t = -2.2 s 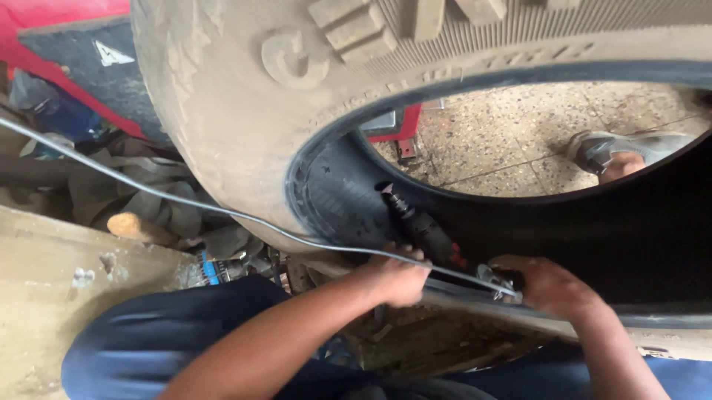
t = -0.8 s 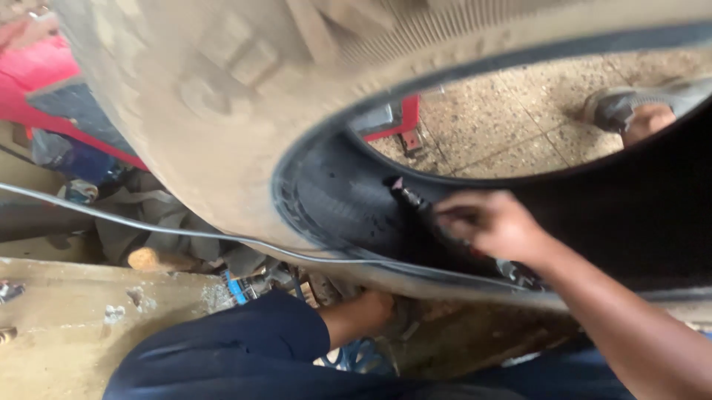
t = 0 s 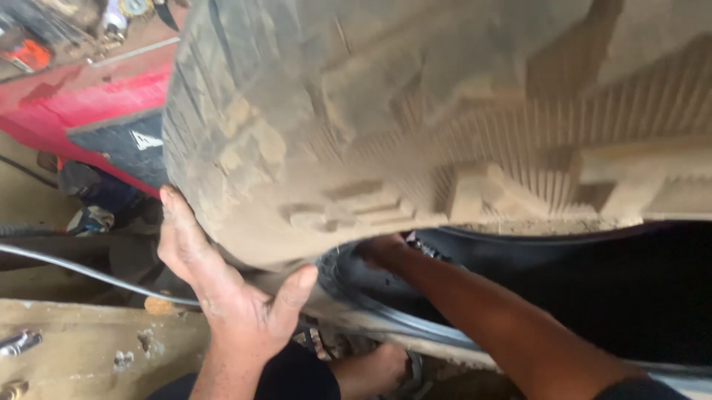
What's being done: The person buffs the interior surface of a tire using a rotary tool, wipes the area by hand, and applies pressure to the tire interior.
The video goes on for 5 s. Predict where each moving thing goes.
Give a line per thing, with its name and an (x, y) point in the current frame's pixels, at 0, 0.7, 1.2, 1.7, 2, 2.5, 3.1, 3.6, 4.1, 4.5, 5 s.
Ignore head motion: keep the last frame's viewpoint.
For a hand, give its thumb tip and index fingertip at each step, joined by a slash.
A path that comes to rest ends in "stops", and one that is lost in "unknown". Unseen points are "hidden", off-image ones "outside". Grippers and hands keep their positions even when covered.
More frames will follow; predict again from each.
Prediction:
left hand: (318, 270)/(170, 204) (317, 271)/(181, 204) (315, 260)/(180, 199) (310, 261)/(175, 203) (312, 261)/(181, 203) (313, 262)/(184, 198) (310, 263)/(183, 206) (311, 260)/(184, 204) (306, 259)/(175, 205) (303, 262)/(176, 201) (302, 261)/(176, 211)
right hand: (368, 260)/(355, 246) (341, 227)/(332, 215) (356, 259)/(361, 250) (365, 260)/(358, 241) (366, 261)/(358, 242) (361, 267)/(358, 252) (376, 267)/(377, 249) (363, 257)/(365, 254) (366, 259)/(364, 240) (364, 264)/(361, 249) (385, 281)/(376, 251)

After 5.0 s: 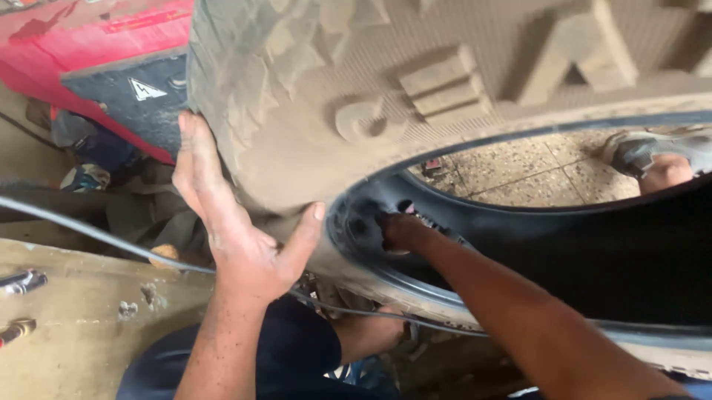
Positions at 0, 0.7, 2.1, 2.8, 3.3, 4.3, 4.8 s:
left hand: (319, 201)/(196, 135) (450, 219)/(440, 212) (467, 181)/(452, 179) (497, 217)/(488, 203) (494, 252)/(488, 235) (503, 259)/(499, 243) (487, 251)/(480, 234)
right hand: (385, 249)/(377, 221) (457, 343)/(454, 262) (452, 309)/(449, 238) (493, 221)/(477, 192) (317, 286)/(322, 264) unknown

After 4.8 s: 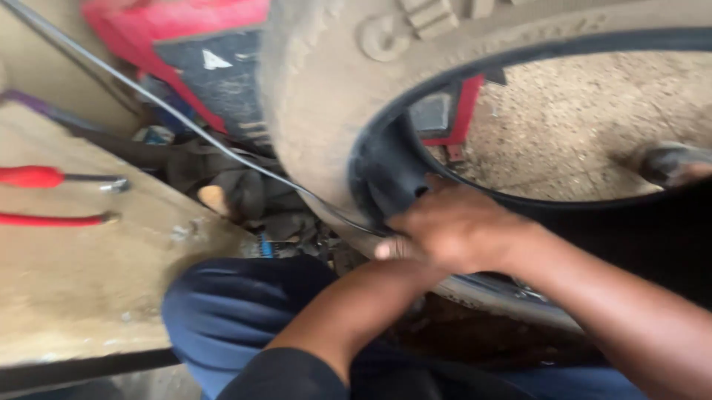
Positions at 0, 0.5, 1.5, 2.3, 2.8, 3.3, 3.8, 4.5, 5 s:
grey corded electric drill with pink buffing stone: (463, 220) (463, 220) (458, 246) (455, 247) (446, 226) (379, 284) (298, 314) (299, 307) (312, 298)
left hand: (480, 242)/(477, 229) (470, 257)/(468, 227) (318, 183)/(288, 155) (428, 308)/(427, 289) (462, 270)/(437, 197) (359, 299)/(374, 240) (373, 335)/(383, 327) (369, 334)/(367, 333) (342, 304)/(349, 287)
right hand: (381, 257)/(397, 233) (556, 192)/(498, 166) (464, 258)/(475, 236) (497, 284)/(479, 267) (443, 200)/(441, 197) (530, 193)/(519, 189) (416, 282)/(416, 278) (405, 230)/(398, 232) (442, 285)/(439, 287)

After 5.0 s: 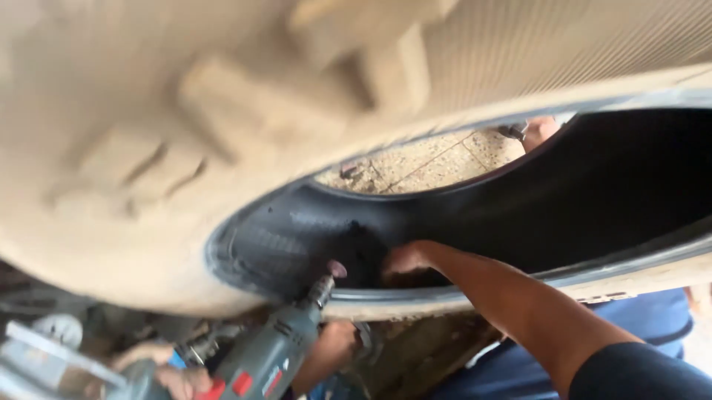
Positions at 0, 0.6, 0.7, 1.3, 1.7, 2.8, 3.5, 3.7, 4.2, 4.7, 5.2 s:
grey corded electric drill with pink buffing stone: (254, 369) (244, 374) (251, 371) (255, 369) (242, 361) (265, 363) (262, 359) (265, 359) (272, 359) stops
left hand: (291, 361)/(292, 338) (193, 390)/(188, 332) (199, 389)/(195, 332) (204, 395)/(198, 342) (193, 387)/(185, 334) (221, 384)/(215, 334) (222, 376)/(215, 324) (224, 375)/(216, 324) (236, 379)/(223, 328) (240, 375)/(228, 324) (243, 383)/(233, 332)
right hand: (386, 274)/(385, 276) (376, 252)/(376, 250) (358, 231)/(355, 229) (334, 233)/(327, 240) (411, 222)/(406, 228) (382, 230)/(377, 218) (404, 245)/(402, 214) (384, 243)/(392, 208) (392, 242)/(385, 230) (383, 248)/(370, 228) (401, 239)/(397, 235)

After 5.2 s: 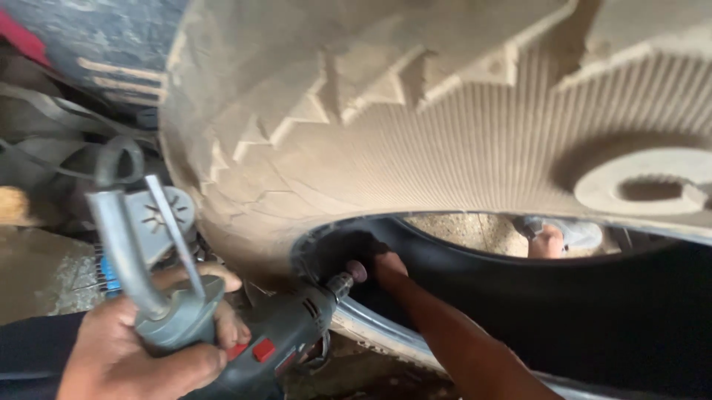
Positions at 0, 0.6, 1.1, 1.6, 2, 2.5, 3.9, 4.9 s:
left hand: (210, 362)/(220, 291) (229, 341)/(232, 275) (210, 340)/(217, 275) (216, 339)/(224, 272) (210, 349)/(218, 280) (192, 350)/(199, 279) (208, 351)/(215, 283) (212, 366)/(222, 295)
right hand: (370, 258)/(366, 251) (377, 237)/(368, 238) (415, 185)/(417, 181) (418, 191)/(415, 185) (376, 247)/(372, 233) (367, 251)/(365, 245) (370, 252)/(367, 231) (362, 257)/(362, 253)

